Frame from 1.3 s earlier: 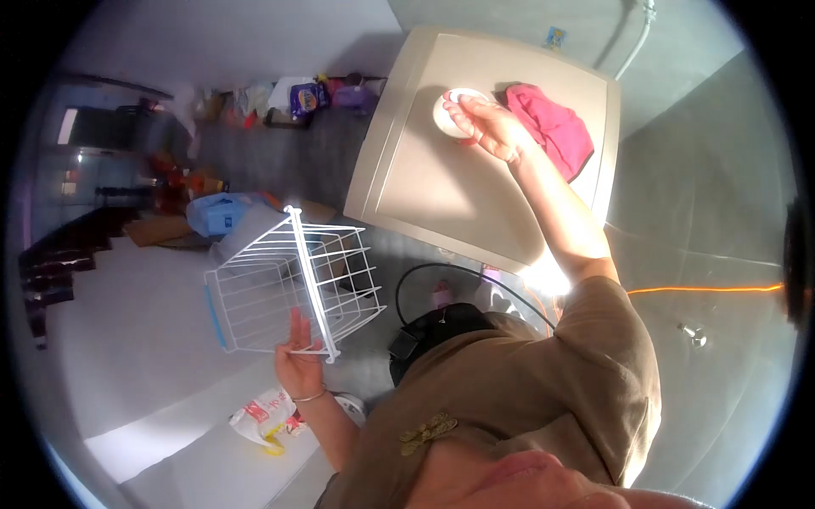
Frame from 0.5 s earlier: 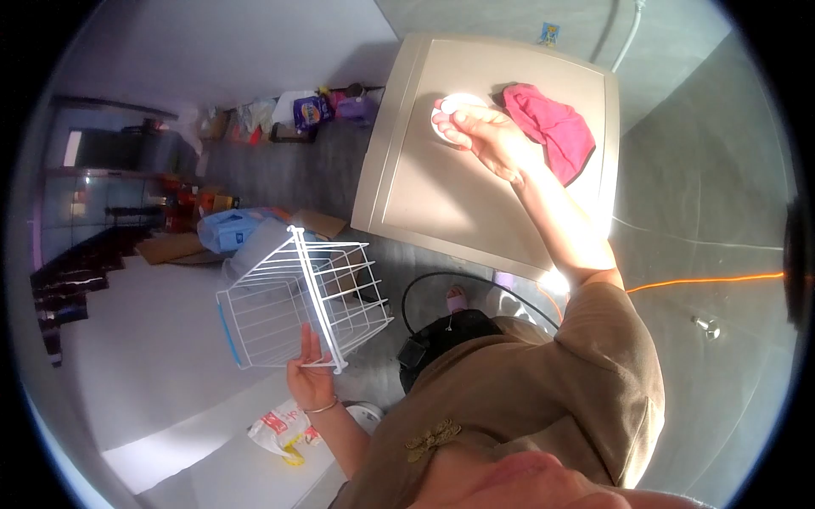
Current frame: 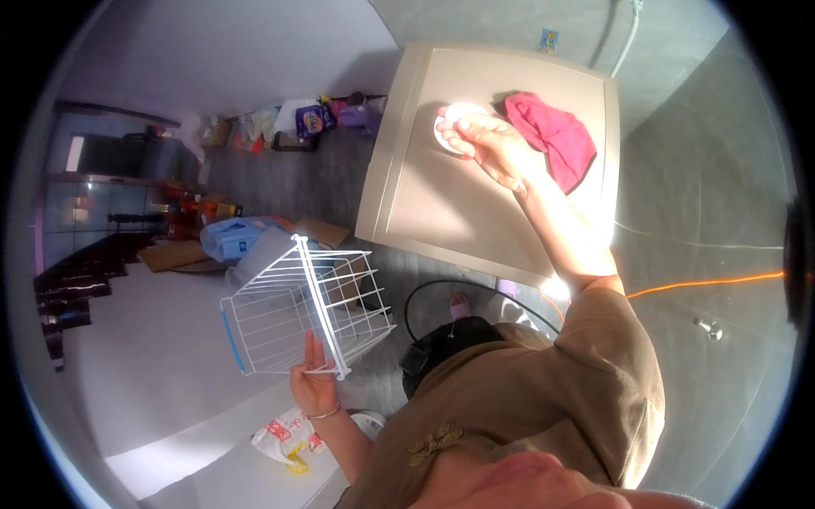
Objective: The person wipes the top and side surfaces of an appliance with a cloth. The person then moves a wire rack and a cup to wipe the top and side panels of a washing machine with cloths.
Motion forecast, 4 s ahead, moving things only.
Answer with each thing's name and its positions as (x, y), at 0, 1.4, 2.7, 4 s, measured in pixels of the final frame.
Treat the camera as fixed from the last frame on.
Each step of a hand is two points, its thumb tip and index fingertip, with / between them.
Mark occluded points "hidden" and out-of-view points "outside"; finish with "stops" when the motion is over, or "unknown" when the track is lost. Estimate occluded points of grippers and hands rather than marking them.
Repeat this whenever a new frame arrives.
white wire basket with blue handle: (306, 308) (309, 307) (302, 317) (302, 328)
red and white paper cup: (460, 127) (460, 127) (429, 131) (392, 166)
pink and dark gray cloth: (553, 137) (547, 138) (535, 127) (423, 249)
right hand: (467, 120)/(445, 116) (519, 141)/(519, 114) (438, 154)/(440, 106) (426, 256)/(409, 253)

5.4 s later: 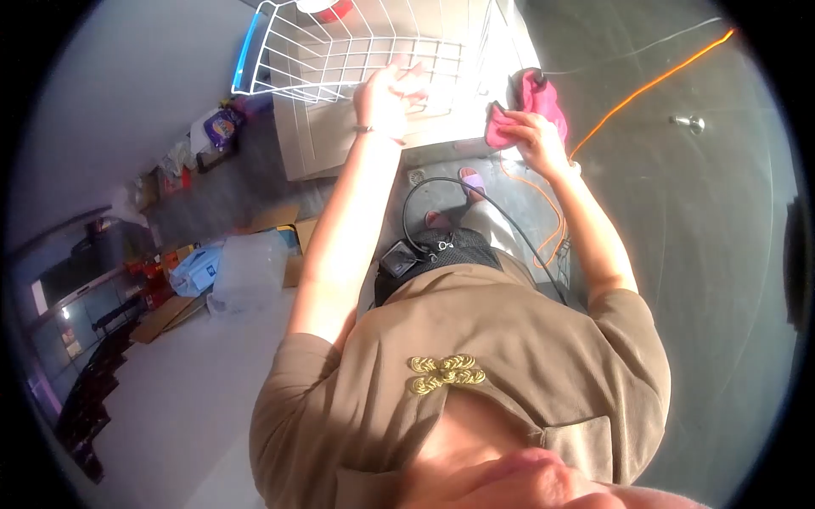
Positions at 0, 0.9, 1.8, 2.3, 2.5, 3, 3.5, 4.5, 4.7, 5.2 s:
white wire basket with blue handle: (363, 48) (332, 94) stops
pink and dark gray cloth: (530, 109) (550, 174) (552, 199) (536, 230) (527, 236) (514, 190) (506, 177) (499, 187) (492, 181) (474, 164)
left hand: (389, 71)/(401, 75) (352, 138)/(321, 115) (351, 142)/(317, 124) (354, 142)/(322, 122) (354, 141)/(322, 121) (350, 140)/(319, 122) (344, 140)/(319, 122) (338, 144)/(319, 128) (332, 142)/(314, 125) (331, 147)/(313, 131)
right hand: (526, 143)/(505, 129) (567, 163)/(570, 150) (565, 192)/(563, 190) (554, 222)/(552, 220) (547, 228)/(544, 228) (523, 175)/(520, 175) (512, 169)/(517, 159) (478, 156)/(490, 144) (473, 150)/(494, 142) (458, 164)/(463, 150)

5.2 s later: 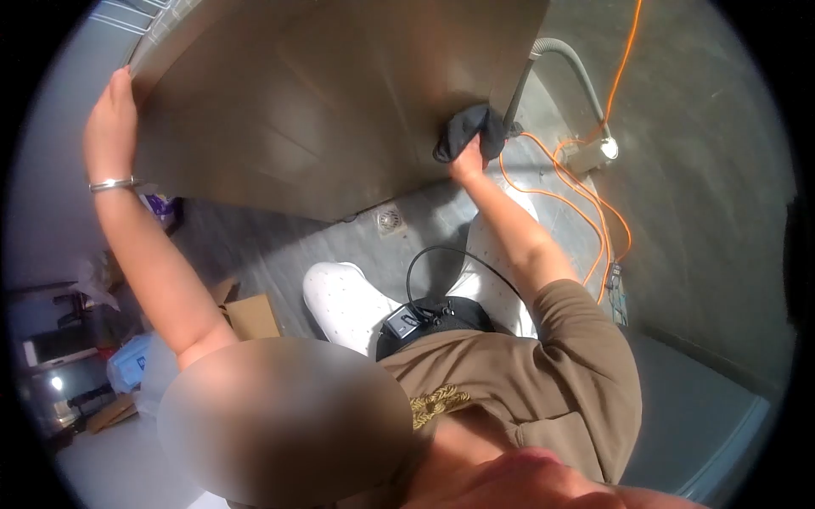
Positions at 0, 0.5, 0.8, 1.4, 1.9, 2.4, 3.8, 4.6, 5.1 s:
pink and dark gray cloth: (471, 131) (465, 138) (470, 82) (466, 154) (466, 160) (488, 63) (363, 46) (440, 162) (483, 88)
left hand: (122, 71)/(124, 70) (122, 70)/(128, 67) (117, 74)/(125, 67) (123, 74)/(130, 67) (140, 54)/(146, 51) (127, 57)/(133, 58) (120, 62)/(126, 62) (126, 57)/(130, 72) (130, 64)/(133, 87)
right hand: (446, 151)/(448, 124) (424, 145)/(440, 119) (408, 97)/(435, 52) (484, 128)/(475, 130) (489, 138)/(474, 131) (412, 56)/(418, 51) (301, 87)/(298, 49) (431, 174)/(418, 162) (463, 110)/(451, 87)

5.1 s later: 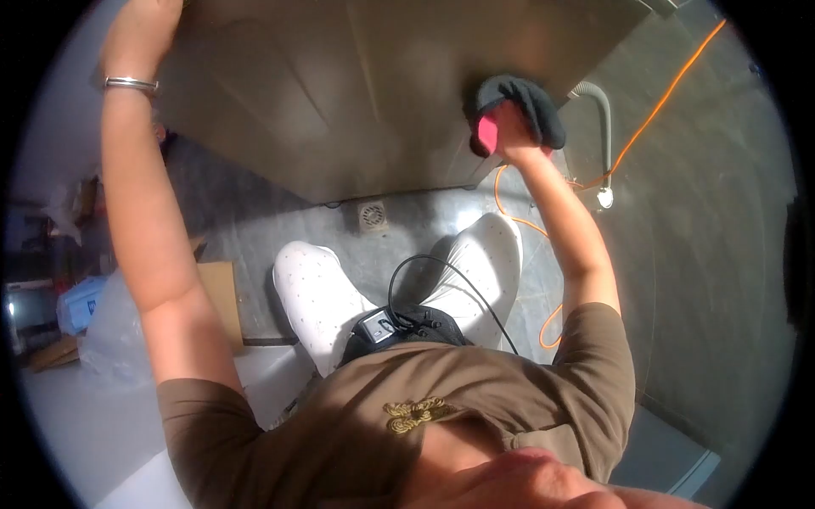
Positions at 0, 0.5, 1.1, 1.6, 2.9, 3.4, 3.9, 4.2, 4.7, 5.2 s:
pink and dark gray cloth: (514, 112) (499, 139) (471, 123) (421, 186) (437, 191) (418, 194) (475, 183) (498, 171) (536, 139) (635, 93)
right hand: (488, 127)/(483, 102) (480, 153)/(478, 135) (441, 119)/(469, 94) (401, 184)/(405, 180) (469, 174)/(458, 163) (446, 174)/(427, 174) (486, 165)/(477, 158) (497, 148)/(499, 157) (507, 107)/(532, 105) (586, 18)/(622, 29)

